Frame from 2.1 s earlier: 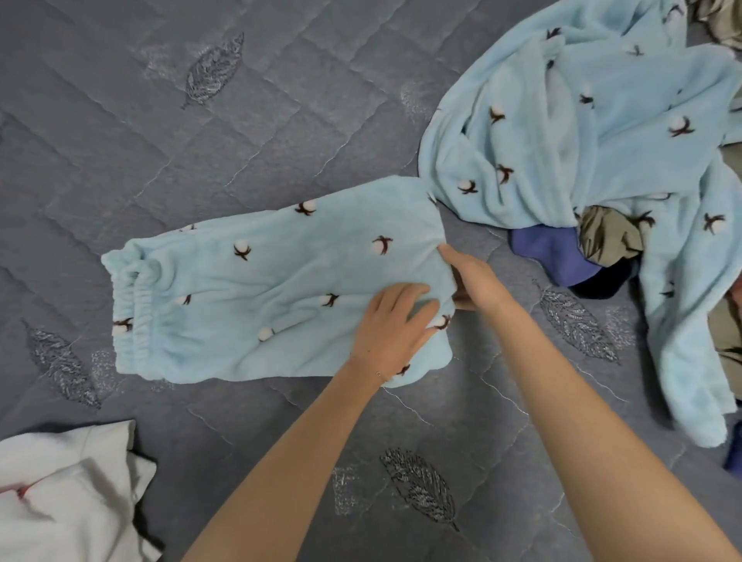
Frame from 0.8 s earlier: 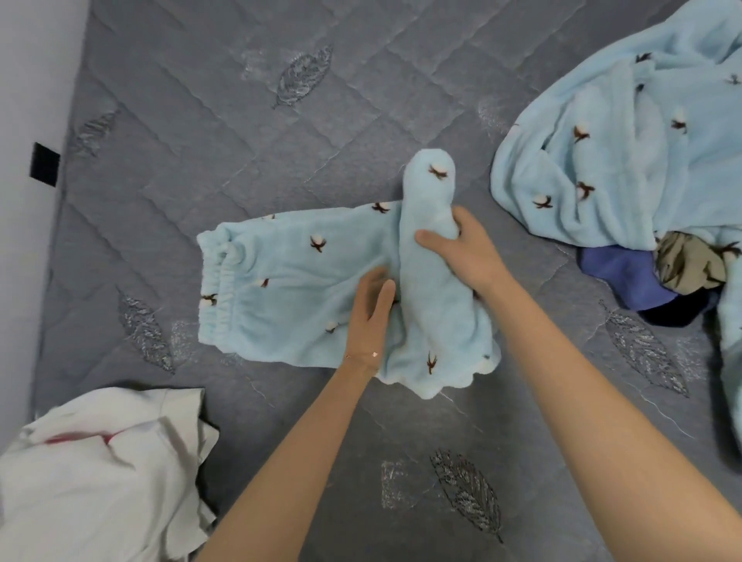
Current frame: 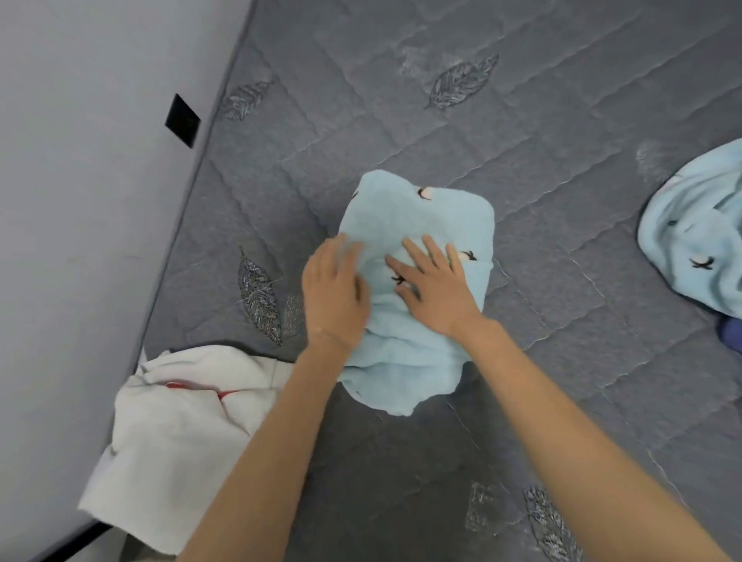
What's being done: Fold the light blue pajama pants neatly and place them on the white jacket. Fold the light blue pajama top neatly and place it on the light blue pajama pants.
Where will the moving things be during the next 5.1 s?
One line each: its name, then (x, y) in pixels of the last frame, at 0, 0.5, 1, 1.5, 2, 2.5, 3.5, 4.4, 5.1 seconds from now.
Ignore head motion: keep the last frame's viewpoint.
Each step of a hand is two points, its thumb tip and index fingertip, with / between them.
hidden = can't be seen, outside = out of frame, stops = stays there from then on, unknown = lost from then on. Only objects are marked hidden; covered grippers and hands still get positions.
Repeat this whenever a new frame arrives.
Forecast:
light blue pajama pants: (408, 292) (399, 294) (448, 352) (458, 356) (449, 355) (446, 355) (173, 448) (186, 416) (186, 416)
left hand: (358, 278)/(356, 248) (383, 319)/(355, 283) (416, 281)/(410, 280) (394, 333)/(381, 352) (343, 340)/(344, 332) (383, 344)/(337, 349) outside/(19, 439) (119, 497)/(117, 418) outside
right hand: (398, 283)/(386, 254) (409, 231)/(438, 179) (504, 361)/(497, 345) (534, 327)/(521, 328) (531, 326)/(519, 328) (507, 339)/(495, 330) (203, 482)/(214, 446) (222, 504)/(276, 423) outside

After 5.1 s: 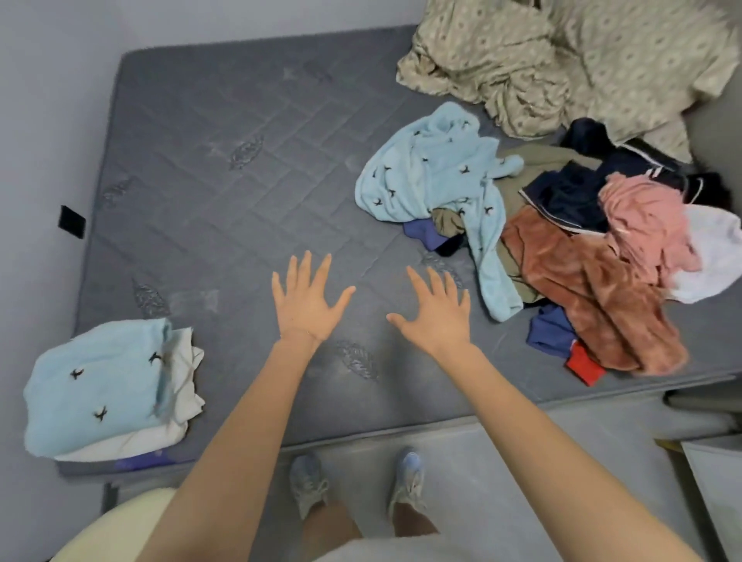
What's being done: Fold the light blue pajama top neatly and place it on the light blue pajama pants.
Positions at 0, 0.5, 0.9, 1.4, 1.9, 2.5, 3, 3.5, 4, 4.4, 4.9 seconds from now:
light blue pajama top: (438, 176) (438, 176) (438, 176) (438, 176) (434, 177) (406, 235) (319, 300) (308, 339) (306, 350) (306, 337) (300, 331)
left hand: (350, 285)/(326, 253) (424, 210)/(404, 181) (442, 183)/(425, 156) (460, 184)/(445, 165) (451, 160)/(445, 160) (413, 162)/(413, 172) (270, 208)/(268, 227) (294, 270)/(284, 252) (311, 276)/(305, 271) (255, 231)/(254, 226) (293, 250)/(275, 228)
right hand: (389, 309)/(413, 262) (475, 241)/(501, 207) (485, 203)/(506, 175) (478, 181)/(497, 173) (476, 154)/(487, 165) (423, 174)/(442, 170) (318, 213)/(342, 218) (340, 288)/(362, 271) (346, 300)/(365, 296) (357, 253)/(356, 255) (343, 252)/(348, 261)

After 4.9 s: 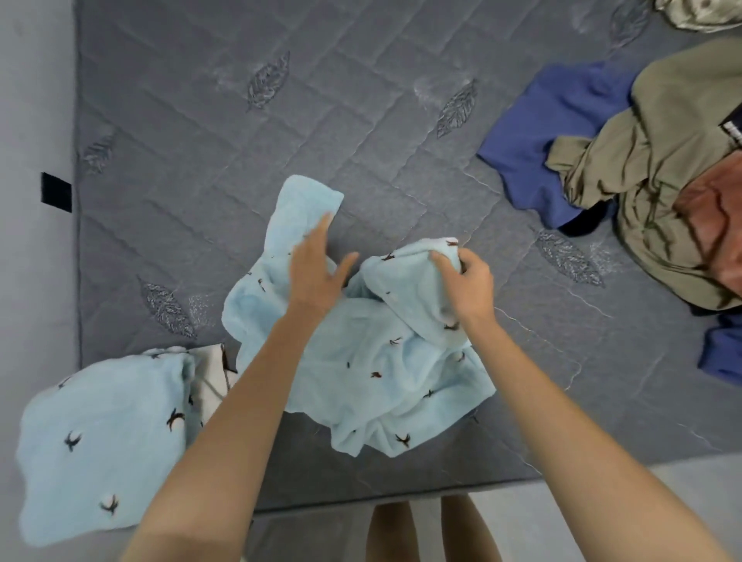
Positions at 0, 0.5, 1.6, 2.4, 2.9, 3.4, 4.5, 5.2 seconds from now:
light blue pajama top: (357, 342) (356, 341) (360, 331) (428, 202) (566, 98) (586, 71) (507, 326) hidden
left hand: (357, 253)/(324, 215) (291, 258)/(299, 258) (419, 321)/(409, 329) (393, 12)/(404, 48) unknown
right hand: (437, 254)/(449, 273) (437, 318)/(469, 290) (427, 299)/(435, 315) unknown

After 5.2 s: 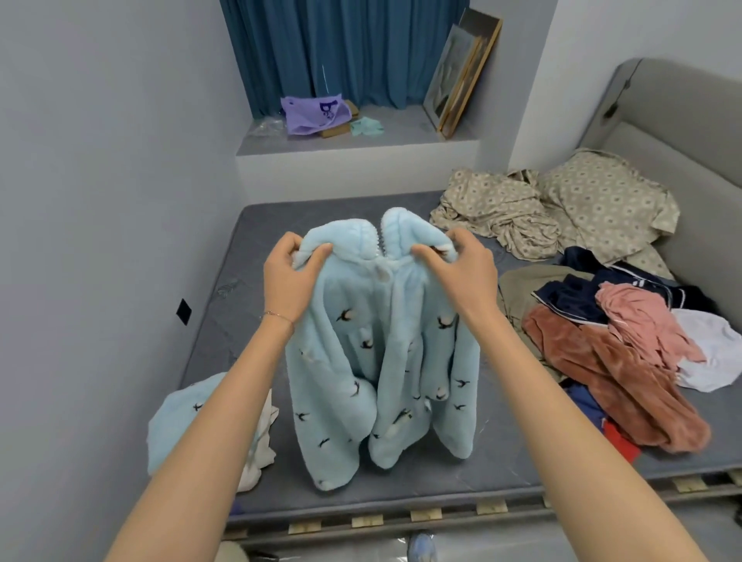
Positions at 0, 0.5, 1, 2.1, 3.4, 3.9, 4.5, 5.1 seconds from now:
light blue pajama top: (380, 348) (402, 366) (402, 337) (398, 371) (379, 350) (374, 341) (368, 332) (386, 348)
left hand: (328, 244)/(303, 264) (365, 253)/(350, 266) (364, 267)/(359, 274) (327, 362)/(326, 366) (303, 351)/(299, 353) (308, 336)/(302, 340) (296, 313)/(297, 318) (336, 307)/(337, 305)
right hand: (417, 244)/(444, 257) (431, 250)/(449, 254) (413, 264)/(425, 268) (354, 355)/(357, 338) (338, 318)/(339, 314) (318, 319)/(317, 320) (307, 310)/(309, 307) (368, 310)/(368, 309)

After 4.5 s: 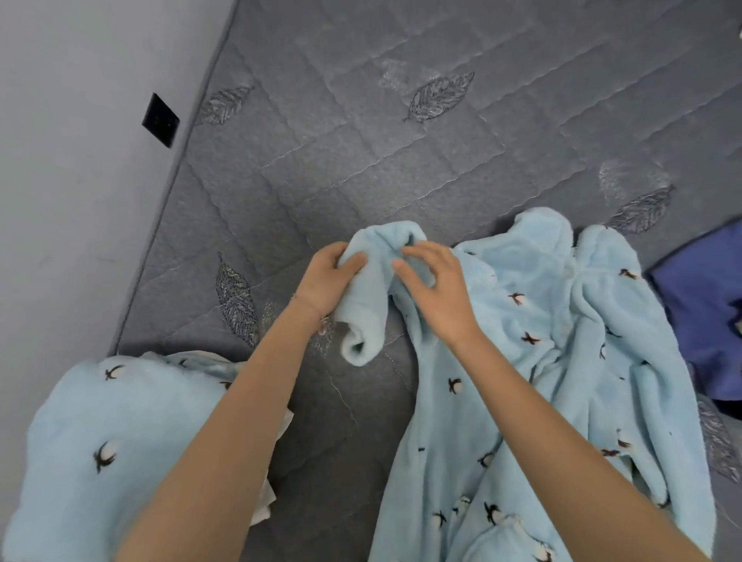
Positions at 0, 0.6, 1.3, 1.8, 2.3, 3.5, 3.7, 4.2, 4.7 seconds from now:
light blue pajama top: (545, 406) (565, 443) (560, 431) (567, 427) (552, 421) (601, 456) (614, 466) (690, 484) (719, 487)
left hand: (363, 252)/(362, 263) (464, 265)/(465, 256) (454, 270)/(430, 286) (438, 250)/(444, 269) (456, 256)/(426, 234) (711, 450)/(674, 437) (719, 452)/(698, 448) outside outside
right hand: (393, 265)/(398, 250) (547, 306)/(545, 300) (654, 340)/(654, 340) (683, 333)/(675, 361) (653, 336)/(651, 339) (703, 473)/(705, 498) (686, 491)/(674, 471) outside outside

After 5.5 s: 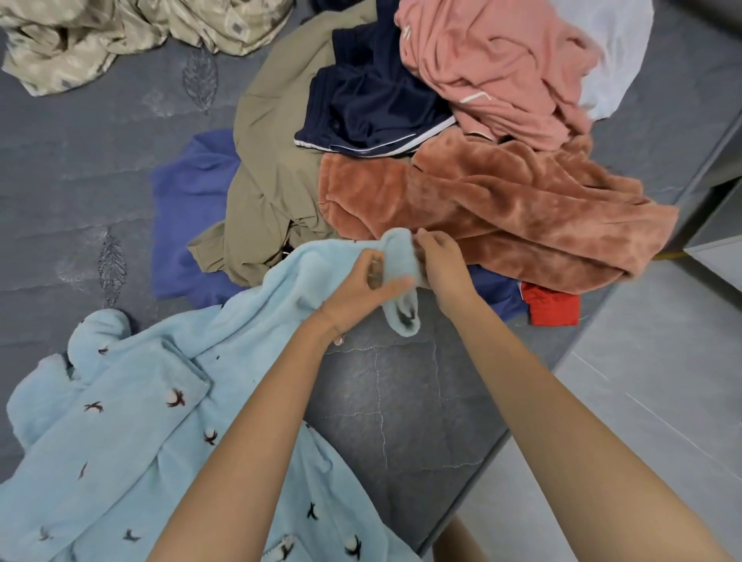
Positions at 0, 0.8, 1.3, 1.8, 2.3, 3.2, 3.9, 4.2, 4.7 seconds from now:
light blue pajama top: (191, 440) (169, 485) (148, 487) (175, 500) (204, 513) (207, 533) (212, 546) outside outside
left hand: (410, 282)/(398, 270) (22, 390)/(38, 384) outside (98, 491)/(89, 463) outside outside outside outside outside
right hand: (417, 235)/(411, 244) (205, 325)/(217, 316) (86, 370)/(121, 354) (123, 441)/(122, 407) (278, 490)/(288, 436) (341, 495)/(348, 497) (394, 543)/(406, 520) (440, 546)/(429, 520) (403, 561)/(410, 533)

